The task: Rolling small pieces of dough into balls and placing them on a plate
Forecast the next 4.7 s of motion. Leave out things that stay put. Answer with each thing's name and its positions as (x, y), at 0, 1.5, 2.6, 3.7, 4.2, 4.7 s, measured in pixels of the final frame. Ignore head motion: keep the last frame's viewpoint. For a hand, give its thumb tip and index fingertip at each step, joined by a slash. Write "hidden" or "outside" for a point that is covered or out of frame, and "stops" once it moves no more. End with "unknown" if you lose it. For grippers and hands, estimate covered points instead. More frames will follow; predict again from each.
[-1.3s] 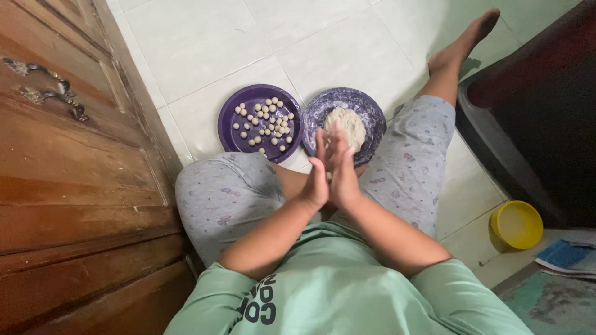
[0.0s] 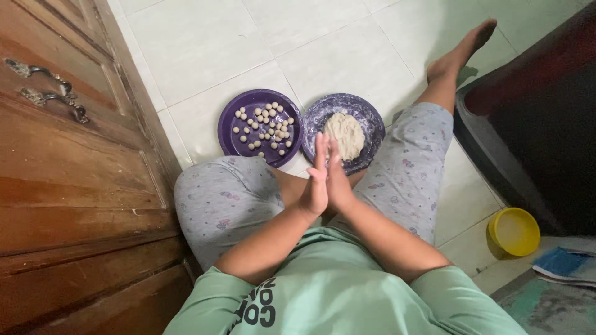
left hand: (305, 169)/(312, 136) (306, 162)/(309, 134) (292, 153)/(305, 128) (297, 163)/(307, 132) (294, 162)/(301, 133) (294, 168)/(303, 135)
right hand: (335, 152)/(332, 133) (343, 164)/(326, 133) (342, 159)/(322, 134) (325, 175)/(322, 147) (317, 168)/(319, 145) (330, 168)/(326, 146)

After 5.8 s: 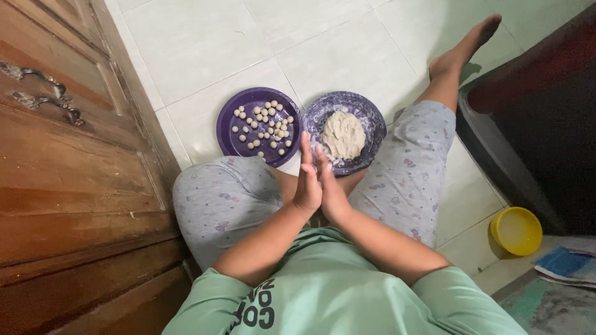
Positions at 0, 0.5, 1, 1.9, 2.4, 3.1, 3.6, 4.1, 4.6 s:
left hand: (320, 177)/(321, 145) (295, 164)/(303, 132) (297, 164)/(307, 134) (312, 170)/(325, 140) (307, 172)/(323, 138) (293, 163)/(302, 138) (296, 162)/(312, 133) (298, 167)/(316, 137) (296, 164)/(317, 137)

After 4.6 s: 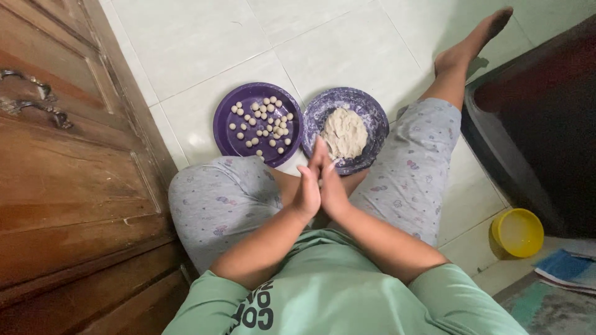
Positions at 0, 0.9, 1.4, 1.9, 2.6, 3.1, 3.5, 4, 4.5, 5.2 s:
small dough ball: hidden (327, 162) (318, 164) (311, 166) hidden hidden hidden hidden hidden hidden
left hand: (297, 168)/(319, 138) (303, 175)/(321, 140) (302, 174)/(321, 142) (263, 147)/(304, 135) (276, 148)/(299, 147) (305, 147)/(308, 148) (317, 133)/(319, 142) (333, 146)/(332, 130) (332, 153)/(332, 130) (327, 137)/(323, 120)
right hand: (329, 162)/(317, 135) (311, 162)/(337, 127) (337, 143)/(332, 131) (328, 148)/(321, 140) (325, 151)/(324, 144) (310, 132)/(317, 120) (360, 134)/(362, 135) (337, 140)/(342, 129) (336, 136)/(340, 131) (339, 139)/(347, 138)

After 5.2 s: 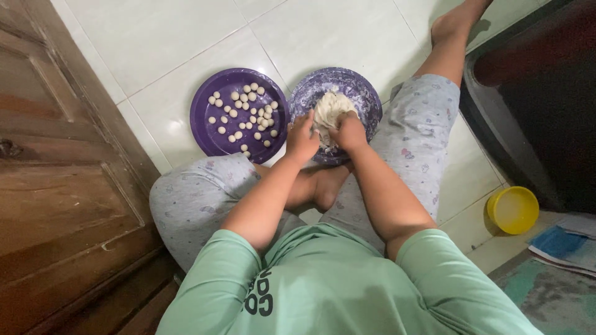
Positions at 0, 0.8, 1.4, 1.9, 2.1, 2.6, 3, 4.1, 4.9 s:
small dough ball: hidden hidden hidden hidden hidden hidden (338, 124) (288, 169) hidden
left hand: (316, 130)/(311, 111) (288, 147)/(286, 134) (286, 144)/(287, 133) (287, 143)/(287, 132) (287, 142)/(287, 132) (288, 142)/(287, 131) (286, 141)/(286, 131) (278, 136)/(302, 133) (279, 149)/(300, 139)
right hand: (330, 129)/(338, 126) (321, 123)/(327, 123) (330, 130)/(330, 129) (330, 132)/(331, 128) (331, 132)/(333, 130) (332, 133)/(333, 133) (337, 125)/(339, 120) (286, 174)/(290, 162) (293, 181)/(284, 149)

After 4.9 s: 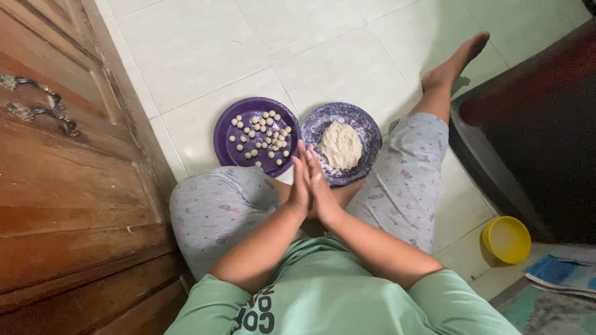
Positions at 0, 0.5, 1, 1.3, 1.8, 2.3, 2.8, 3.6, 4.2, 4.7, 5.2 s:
left hand: (299, 155)/(317, 150) (298, 158)/(314, 150) (306, 163)/(319, 151) (306, 160)/(317, 146) (302, 165)/(310, 147) (304, 170)/(310, 144) (312, 174)/(316, 145) (295, 172)/(304, 141) (294, 170)/(299, 137) (293, 168)/(300, 141) (307, 172)/(311, 147)
right hand: (317, 170)/(308, 150) (322, 168)/(321, 148) (338, 161)/(331, 143) (344, 163)/(335, 141) (338, 168)/(326, 143) (351, 169)/(335, 141) (333, 165)/(327, 146) (332, 166)/(328, 140) (331, 168)/(332, 141) (335, 161)/(332, 136) (323, 168)/(320, 144)

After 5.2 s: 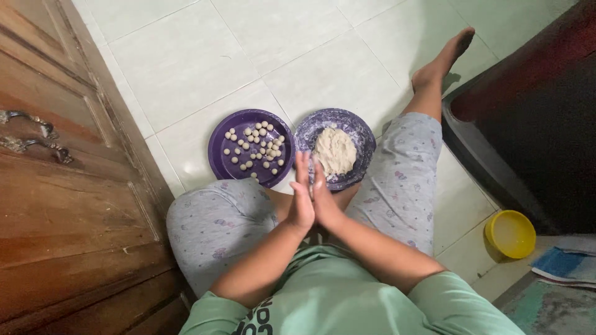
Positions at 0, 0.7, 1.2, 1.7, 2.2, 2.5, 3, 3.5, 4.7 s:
left hand: (297, 182)/(301, 156) (278, 174)/(283, 150) (276, 171)/(283, 148) (278, 172)/(286, 149) (297, 180)/(308, 154) (294, 177)/(297, 151) (293, 175)/(296, 152) (285, 177)/(290, 151) (288, 178)/(292, 152)
right hand: (313, 177)/(310, 152) (310, 187)/(304, 162) (311, 185)/(305, 159) (311, 179)/(309, 157) (334, 159)/(325, 139) (329, 167)/(321, 146) (326, 169)/(319, 145) (313, 186)/(307, 162) (319, 175)/(310, 146)

